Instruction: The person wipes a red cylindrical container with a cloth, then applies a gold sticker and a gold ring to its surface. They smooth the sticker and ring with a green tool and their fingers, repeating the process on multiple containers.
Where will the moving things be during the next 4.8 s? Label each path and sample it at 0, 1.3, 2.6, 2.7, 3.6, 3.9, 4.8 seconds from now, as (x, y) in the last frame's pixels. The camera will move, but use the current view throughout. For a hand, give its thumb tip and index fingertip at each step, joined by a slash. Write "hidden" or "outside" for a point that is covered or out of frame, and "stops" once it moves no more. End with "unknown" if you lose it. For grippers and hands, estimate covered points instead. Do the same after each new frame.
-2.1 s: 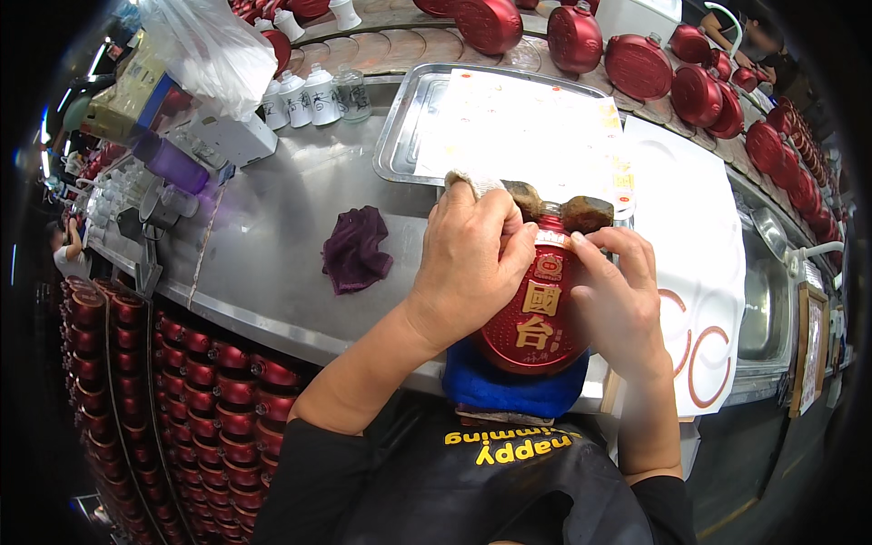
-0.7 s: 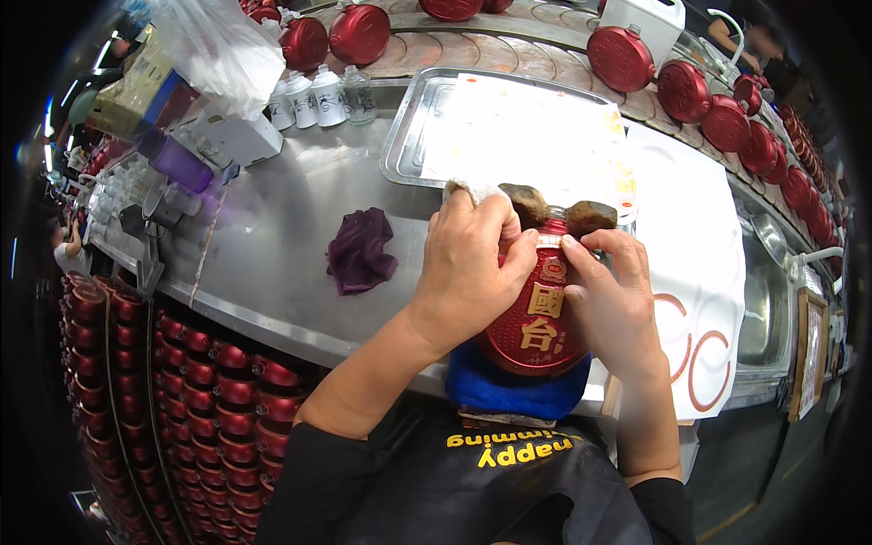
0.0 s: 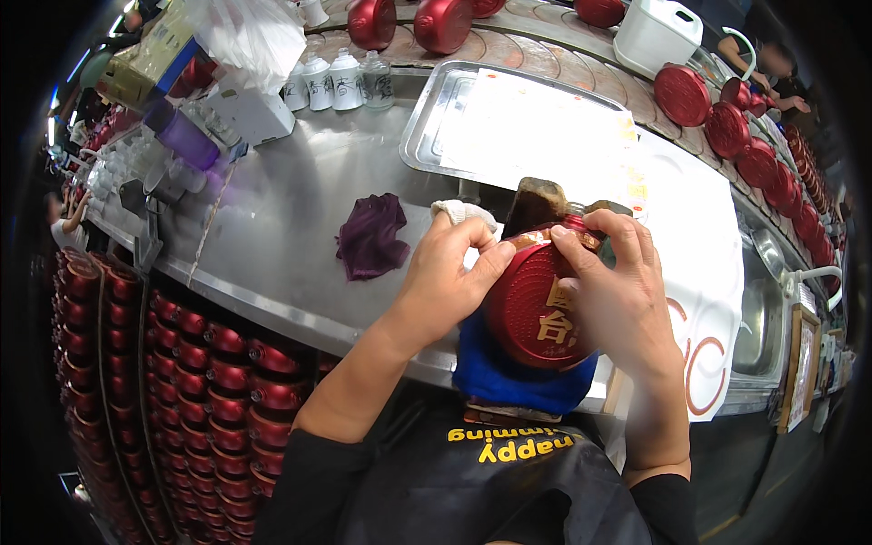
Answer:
left hand: (512, 250)/(489, 253) (499, 319)/(488, 321) (507, 309)/(497, 245) (508, 309)/(497, 244) (493, 310)/(487, 253) (503, 336)/(494, 293) (484, 302)/(491, 300)
right hand: (569, 284)/(562, 236) (573, 274)/(563, 231) (573, 273)/(565, 229) (574, 273)/(565, 229) (575, 274)/(566, 230) (573, 273)/(565, 226) (548, 326)/(553, 301)

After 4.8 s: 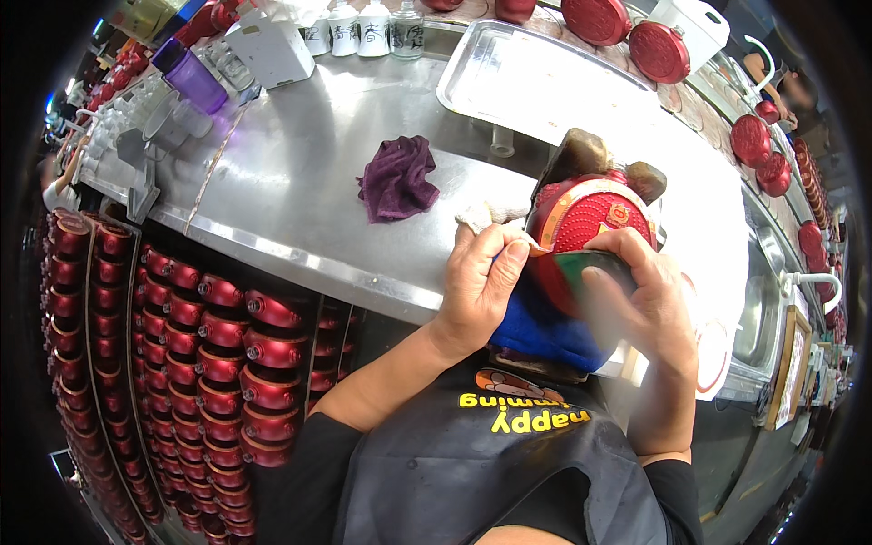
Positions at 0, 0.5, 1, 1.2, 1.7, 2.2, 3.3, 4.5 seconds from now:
green plastic scraper: (586, 270) (584, 267) (578, 264) (578, 264) (579, 267) (620, 268) (639, 271) (644, 292)
left hand: (526, 246)/(531, 247) (524, 251)/(532, 254) (532, 263)/(534, 252) (532, 265)/(534, 250) (524, 273)/(531, 255) (518, 276)/(535, 249) (550, 293)/(551, 236) (541, 268)/(525, 200)
right hand: (589, 276)/(595, 252) (587, 277)/(591, 250) (581, 272)/(586, 243) (583, 272)/(587, 244) (588, 272)/(587, 250) (620, 270)/(623, 244) (640, 271)/(644, 251) (640, 279)/(644, 256)

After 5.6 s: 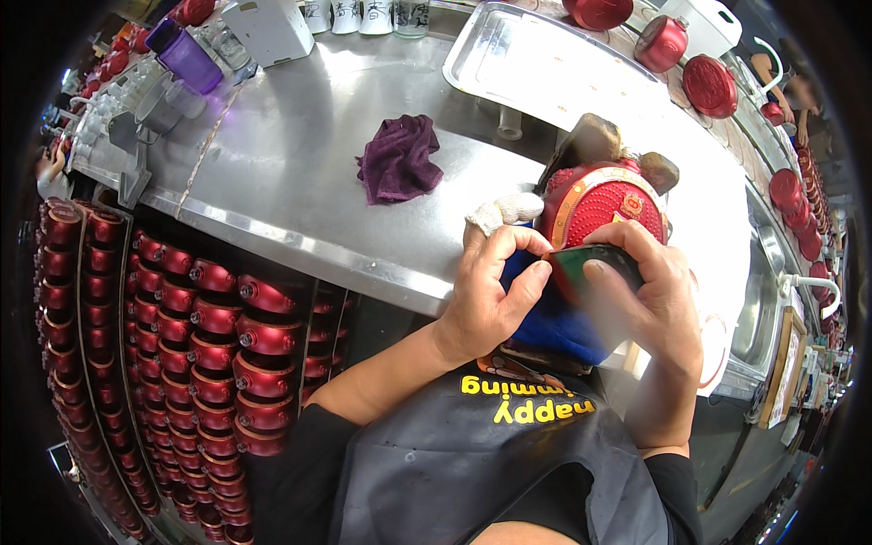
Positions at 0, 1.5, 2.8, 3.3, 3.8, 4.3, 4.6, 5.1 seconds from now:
green plastic scraper: (586, 264) (656, 285) (657, 268) (654, 276) (715, 226) (714, 205) (729, 243) hidden
left hand: (539, 267)/(538, 249) (560, 257)/(534, 197) (547, 251)/(534, 190) (542, 250)/(528, 189) (536, 248)/(518, 182) (530, 249)/(511, 182) (525, 258)/(500, 179) (593, 269)/(590, 183)
right hand: (589, 271)/(594, 246) (660, 267)/(662, 244) (658, 264)/(659, 247) (653, 274)/(657, 250) (712, 208)/(713, 208) (715, 209)/(715, 205) (733, 228)/(736, 225) (681, 270)/(681, 222)

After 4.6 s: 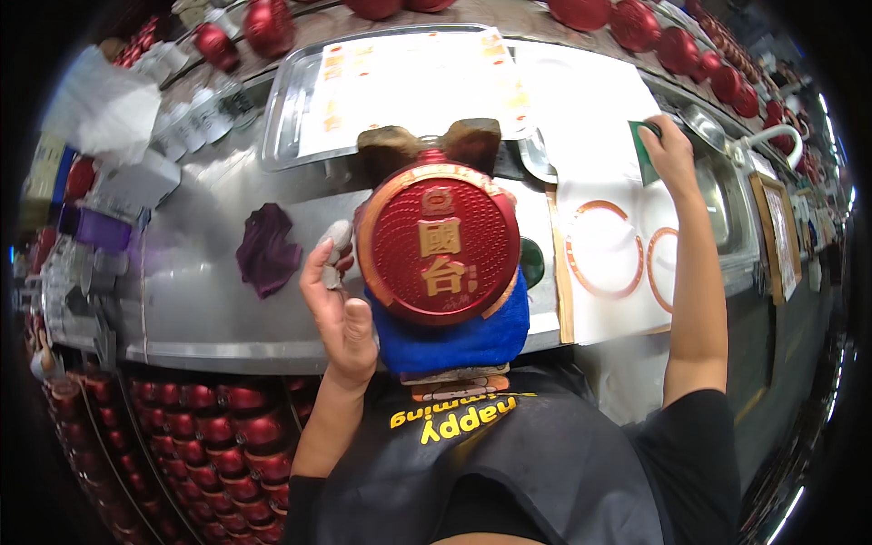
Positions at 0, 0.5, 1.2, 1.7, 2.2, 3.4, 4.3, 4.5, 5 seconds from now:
gold ring sticker: (439, 170) (439, 170) (510, 200) (508, 213) (492, 195) (509, 226) (512, 237) (491, 207) (499, 213)
left hand: (364, 304)/(327, 238) (414, 293)/(392, 201) (481, 241)/(461, 171) (484, 243)/(469, 173) (480, 247)/(469, 173) (489, 250)/(483, 185) (499, 262)/(511, 188) (458, 213)/(471, 168) (445, 238)/(482, 202)
right hand: (641, 130)/(644, 124) (577, 214)/(543, 168) (543, 239)/(537, 239) (565, 250)/(561, 268) (506, 223)/(494, 191) (533, 272)/(534, 281) (527, 278)/(526, 286) (528, 274)/(527, 284) (545, 268)/(546, 280)

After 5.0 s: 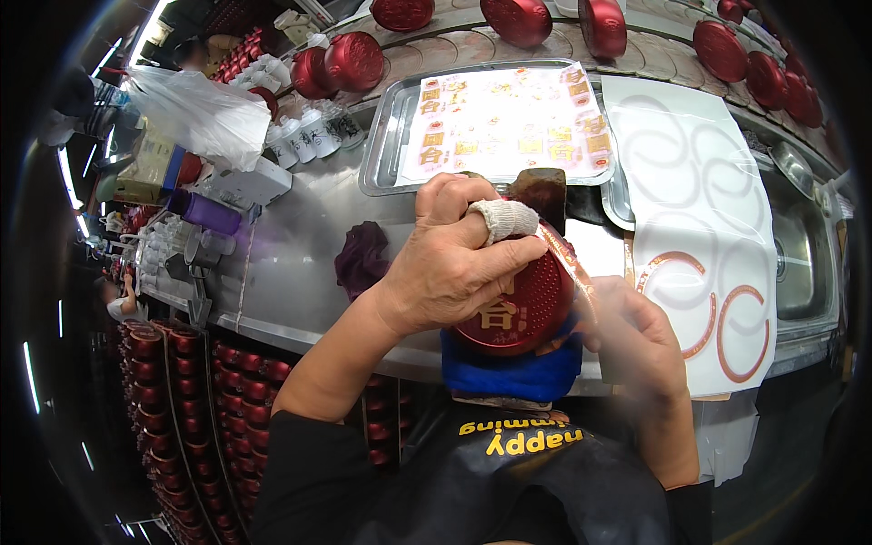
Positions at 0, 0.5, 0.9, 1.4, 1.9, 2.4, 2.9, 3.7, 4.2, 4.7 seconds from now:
gold ring sticker: (565, 258) (567, 254) (569, 258) (565, 259) (567, 261) (573, 271) (574, 282) (572, 284) (569, 303) (532, 227)
left hand: (508, 277)/(541, 248) (507, 276)/(538, 251) (519, 267)/(542, 240) (521, 270)/(540, 238) (525, 273)/(557, 224) (531, 277)/(568, 229) (542, 287)/(559, 239) (541, 297)/(563, 250) (547, 305)/(566, 265) (542, 351)/(563, 321)
right hand: (598, 317)/(598, 329) (605, 314)/(604, 327) (604, 314)/(604, 328) (593, 319)/(595, 329) (594, 319)/(594, 332) (589, 318)/(588, 329) (575, 333)/(579, 328) (572, 345)/(573, 339) (561, 350)/(567, 339) (551, 364)/(555, 351)

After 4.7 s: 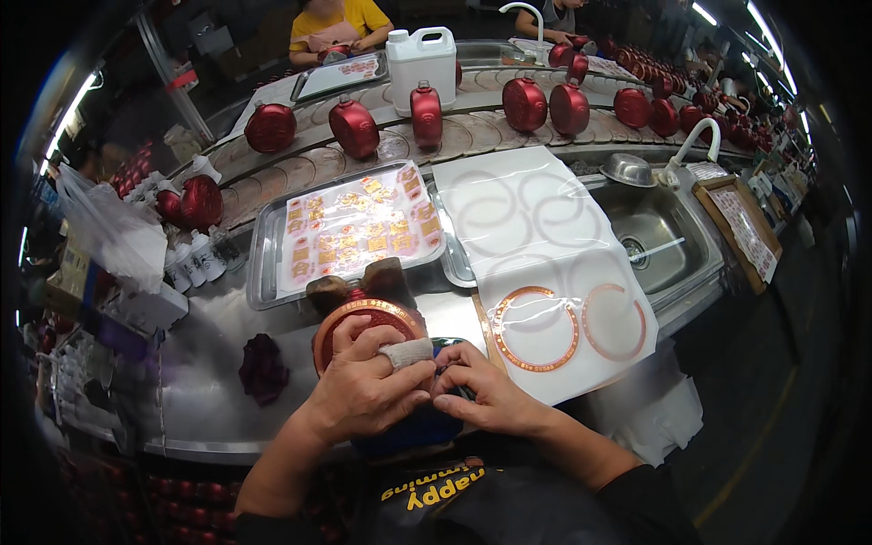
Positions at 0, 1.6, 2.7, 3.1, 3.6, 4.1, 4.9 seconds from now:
left hand: (423, 399)/(430, 369) (426, 399)/(422, 381) (423, 386)/(422, 372) (425, 380)/(426, 371) (423, 392)/(428, 390) (442, 397)/(449, 383) (430, 393)/(417, 362)
right hand: (438, 408)/(438, 398) (458, 360)/(429, 324) (457, 363)/(429, 341) (456, 361)/(431, 342) (454, 353)/(425, 331) (454, 353)/(426, 326) (460, 366)/(431, 338)

